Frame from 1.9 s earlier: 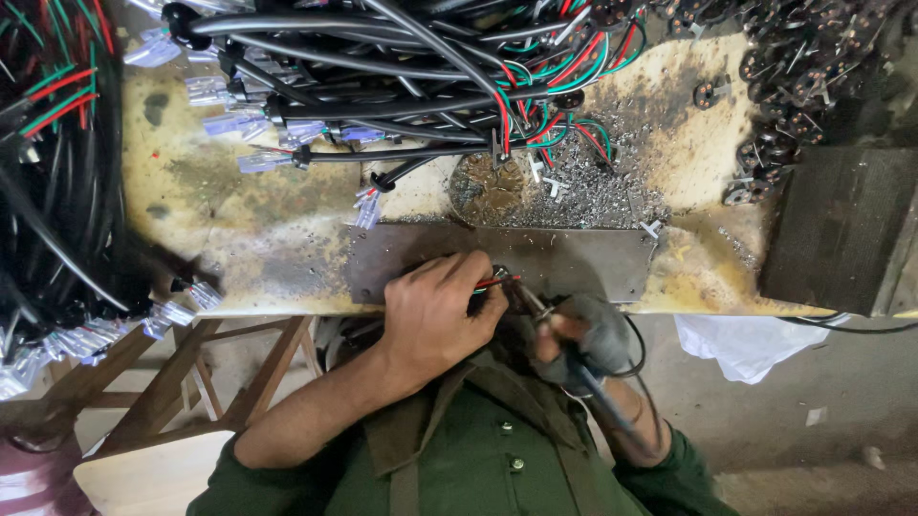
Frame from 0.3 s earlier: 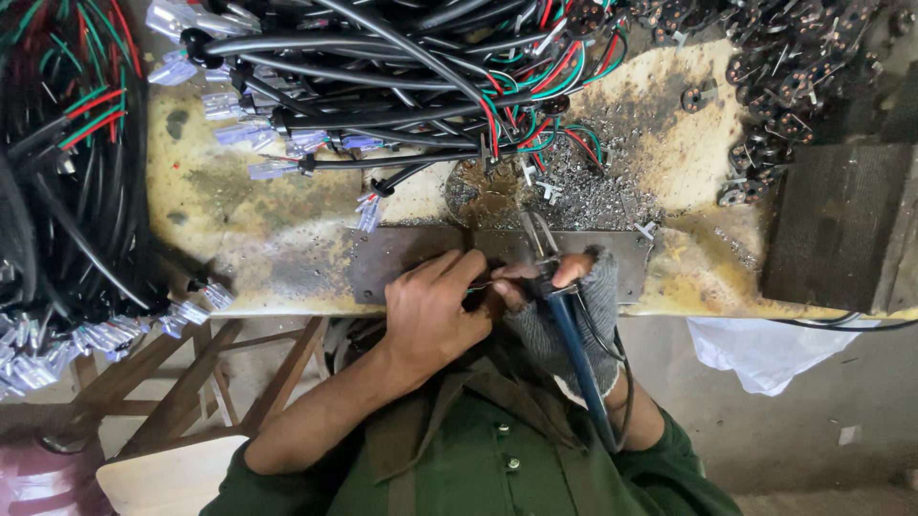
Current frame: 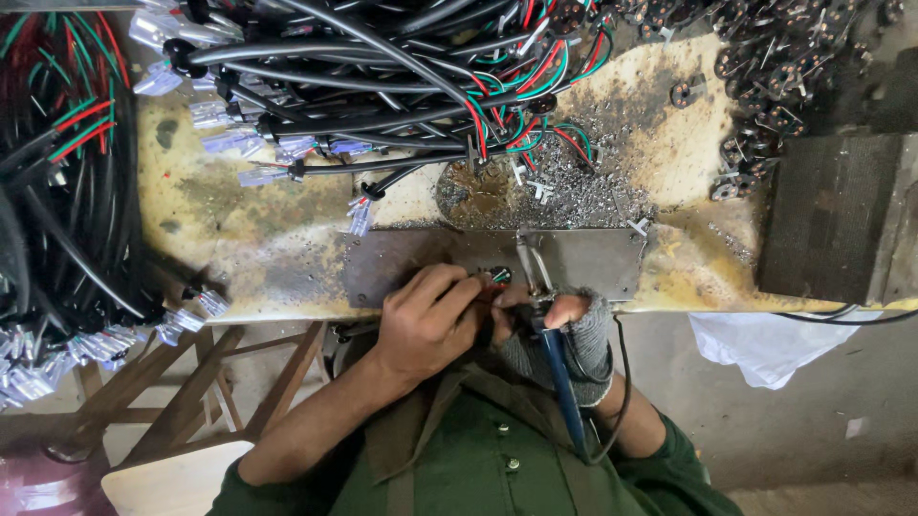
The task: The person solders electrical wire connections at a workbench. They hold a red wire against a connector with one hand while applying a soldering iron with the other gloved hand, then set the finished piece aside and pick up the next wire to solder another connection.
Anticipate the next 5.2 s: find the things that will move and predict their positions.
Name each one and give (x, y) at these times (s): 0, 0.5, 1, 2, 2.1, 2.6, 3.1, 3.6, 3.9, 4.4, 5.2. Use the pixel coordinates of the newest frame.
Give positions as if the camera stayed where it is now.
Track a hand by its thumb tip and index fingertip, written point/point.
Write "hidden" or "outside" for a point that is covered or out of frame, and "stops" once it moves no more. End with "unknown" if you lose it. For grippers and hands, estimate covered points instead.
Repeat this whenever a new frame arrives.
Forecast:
blue-handled soldering iron: (552, 341) (565, 325) (564, 322) (526, 318) (525, 317) (531, 325) (570, 367) (573, 368) (582, 364) (555, 375) (575, 362)
black cable with red and green wires: (423, 311) (420, 311) (418, 313) (410, 309) (406, 307) (397, 304) (396, 313) stops
small round black connector: (501, 275) hidden hidden (476, 269) (469, 269) (473, 271) stops
left hand: (477, 297)/(479, 276) (485, 292)/(484, 278) (487, 293)/(483, 281) (472, 282)/(468, 278) (474, 294)/(468, 289) (464, 280)/(451, 274) (471, 285)/(453, 282) stops
right hand: (540, 308)/(509, 300) (511, 291)/(552, 282) (501, 283)/(548, 274) (485, 293)/(518, 281) (504, 281)/(517, 280) (494, 294)/(513, 278) (510, 333)/(519, 327) (519, 320)/(533, 323) (539, 316)/(551, 314) (510, 335)/(527, 325) (530, 326)/(544, 320)

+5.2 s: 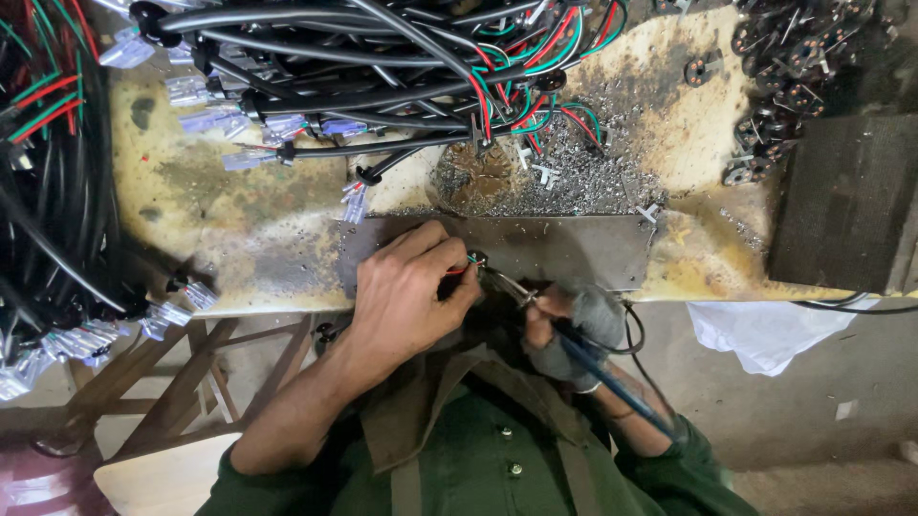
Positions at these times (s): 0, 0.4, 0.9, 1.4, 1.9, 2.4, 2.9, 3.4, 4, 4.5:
blue-handled soldering iron: (577, 353) (586, 355) (563, 365) (571, 349) (738, 101) (716, 150) (629, 291) (608, 286) (589, 278) (566, 307)
black cable with red and green wires: (394, 304) (395, 307) (393, 303) (393, 304) (394, 298) (393, 295) (394, 296) (395, 296) (418, 297) (428, 302)
small round black connector: (478, 259) (478, 263) (476, 259) (476, 260) (475, 258) (474, 255) (476, 255) (477, 253) (492, 254) (501, 259)
small round black connector: (697, 70) (697, 70) (697, 70) (697, 70) (684, 102) (671, 131) (581, 239) (571, 239) (573, 231) (531, 256)
left hand: (470, 271)/(452, 269) (471, 275)/(453, 273) (471, 271)/(450, 269) (470, 271)/(449, 269) (471, 266)/(451, 267) (470, 264)/(450, 265) (469, 263)/(450, 266) (472, 263)/(452, 264) (489, 262)/(471, 264) (500, 270)/(485, 271)
right hand: (531, 315)/(545, 309) (546, 319)/(557, 309) (520, 317)/(533, 312) (535, 300)/(560, 292) (714, 85)/(809, 33) (675, 127)/(758, 106) (573, 254)/(626, 234) (561, 242)/(614, 240) (565, 229)/(602, 230) (516, 254)/(565, 252)

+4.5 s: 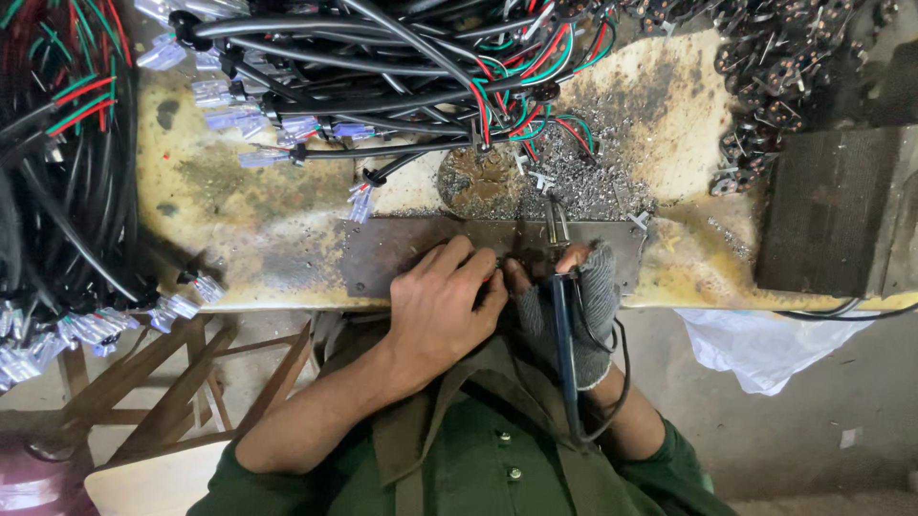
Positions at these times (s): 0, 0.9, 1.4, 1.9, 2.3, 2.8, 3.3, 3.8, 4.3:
blue-handled soldering iron: (562, 315) (548, 313) (544, 311) (558, 317) (595, 317) (585, 313) (586, 308) (571, 316) (552, 329)
black cable with red and green wires: (427, 310) (366, 328) (386, 94) stops
black cable with red and green wires: hidden hidden hidden outside (406, 366) (403, 327) (399, 324) (397, 321) (381, 284)
small round black connector: (528, 264) (521, 264) (506, 257) hidden hidden hidden hidden hidden hidden
left hand: (498, 277)/(483, 278) (456, 302)/(434, 269) (135, 239)/(14, 199) (94, 279)/(53, 254) (483, 339)/(473, 325) (491, 293)/(487, 283) (486, 297)/(483, 283) (481, 288)/(475, 278) (451, 227)/(432, 236)
right hand: (514, 264)/(561, 262) (508, 266)/(547, 278) (505, 262)/(546, 262) (519, 271)/(554, 269) (530, 284)/(584, 265) (508, 283)/(554, 266) (509, 290)/(556, 261) (505, 278)/(558, 272) (504, 293)/(544, 280)

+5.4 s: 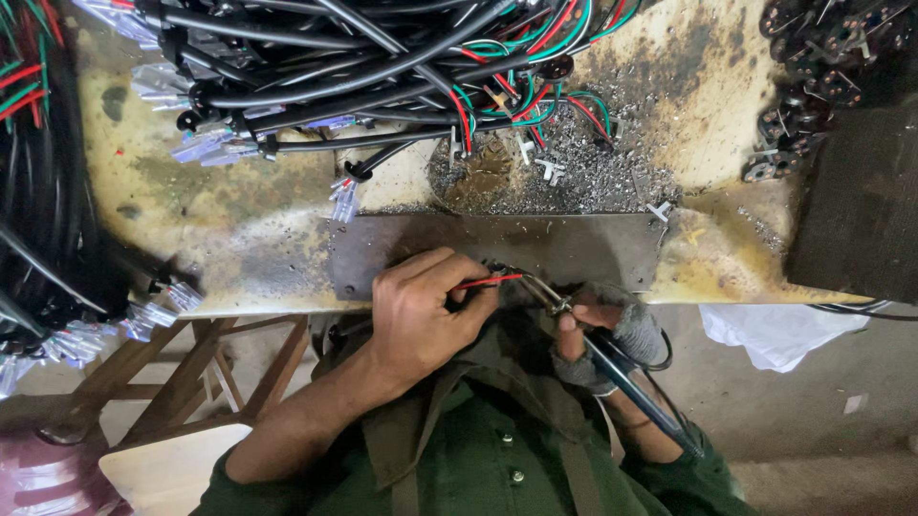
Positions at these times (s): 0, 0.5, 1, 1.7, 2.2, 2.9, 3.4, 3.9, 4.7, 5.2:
blue-handled soldering iron: (605, 361) (602, 369) (607, 376) (613, 369) (617, 367) (581, 357) (561, 357) (555, 358) (573, 335) (590, 317)
small round black connector: (496, 269) (498, 271) (500, 272) (502, 272) (501, 268) (502, 267) (504, 264) (505, 265) (500, 251) (487, 240)
left hand: (489, 283)/(477, 281) (495, 288)/(478, 288) (497, 290)/(478, 290) (498, 292)/(480, 286) (496, 287)/(480, 280) (497, 283)/(480, 281) (499, 283)/(481, 279) (502, 284)/(483, 280) (501, 279)/(499, 258) (490, 284)/(488, 271)
right hand: (572, 314)/(589, 308) (553, 326)/(574, 318) (564, 328)/(573, 335) (573, 327)/(588, 315) (561, 323)/(571, 314) (542, 329)/(562, 312) (521, 332)/(544, 317) (533, 345)/(534, 320) (522, 289)/(563, 279) (511, 274)/(569, 257)

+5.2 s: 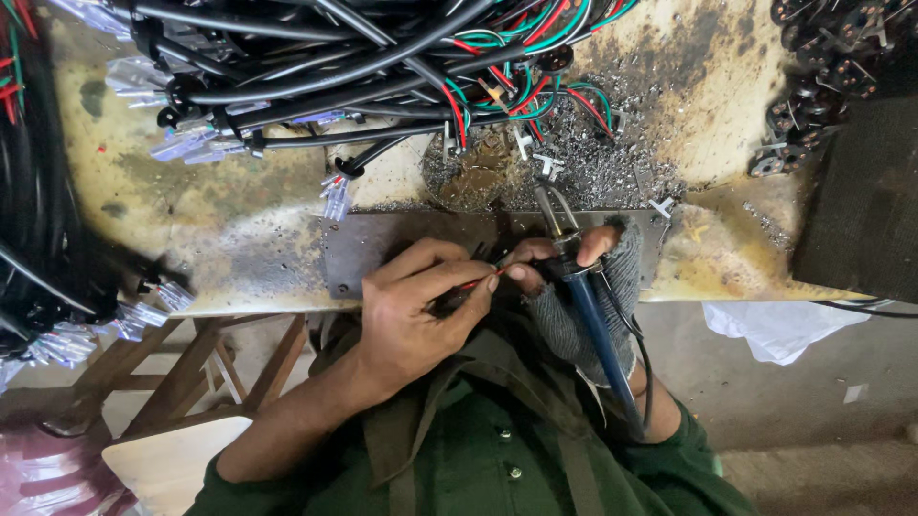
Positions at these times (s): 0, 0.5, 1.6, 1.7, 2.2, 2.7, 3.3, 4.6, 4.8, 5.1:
blue-handled soldering iron: (590, 312) (586, 315) (540, 333) (539, 333) (564, 335) (567, 337) (587, 372) (585, 373) (602, 371) (582, 373)
black cable with red and green wires: (399, 315) (379, 283) (367, 350) (367, 342) (406, 331) (417, 327) (420, 319) stops
small round black connector: (485, 236) (472, 226) hidden hidden (483, 267) (488, 266) stops
left hand: (488, 280)/(486, 267) (455, 212)/(436, 228) (468, 309)/(462, 299) (461, 293)/(457, 280) (479, 280)/(468, 276) (487, 278)/(476, 273) stops
right hand: (510, 269)/(569, 252) (507, 266)/(560, 253) (553, 267)/(526, 296) (547, 267)/(524, 296) (513, 301)/(555, 273) (529, 302)/(554, 284) (546, 324)/(555, 322) (565, 317)/(581, 322) (556, 321)/(567, 332) (553, 328)/(569, 334)

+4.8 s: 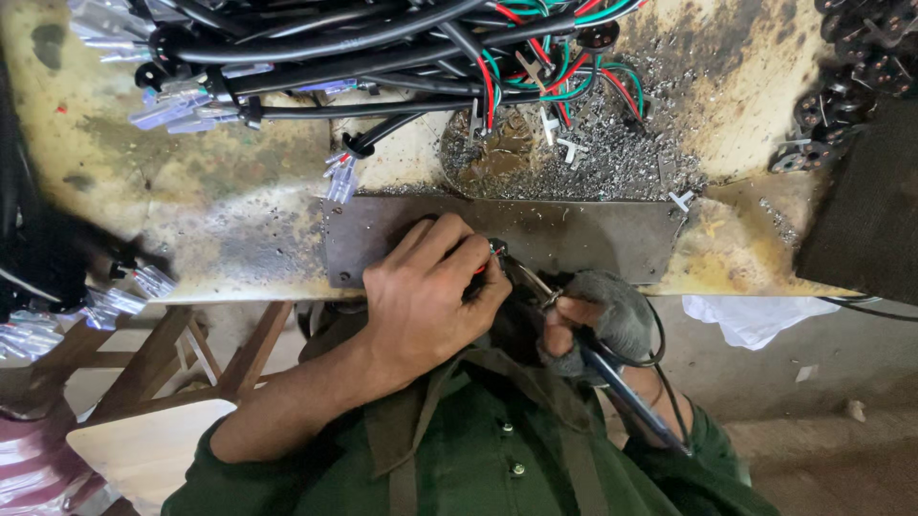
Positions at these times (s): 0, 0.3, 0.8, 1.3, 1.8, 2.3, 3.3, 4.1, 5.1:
blue-handled soldering iron: (595, 358) (573, 359) (857, 120) (660, 271) (577, 303) (580, 307) (575, 300) (556, 298) (597, 294)
small round black connector: hidden hidden hidden (616, 225) (565, 242) (520, 257) (507, 242) (502, 236) hidden
left hand: (493, 262)/(479, 265) (493, 261)/(477, 266) (491, 257)/(476, 260) (491, 257)/(476, 260) (488, 259)/(476, 261) (489, 263)/(477, 265) (251, 143)/(284, 50) outside (486, 269)/(485, 250)
right hand: (551, 308)/(561, 319) (546, 314)/(561, 320) (806, 51)/(847, 47) (634, 237)/(659, 202) (585, 268)/(592, 250) (516, 270)/(545, 264) (512, 257)/(555, 255) (507, 248)/(555, 249) (521, 245)/(581, 231)

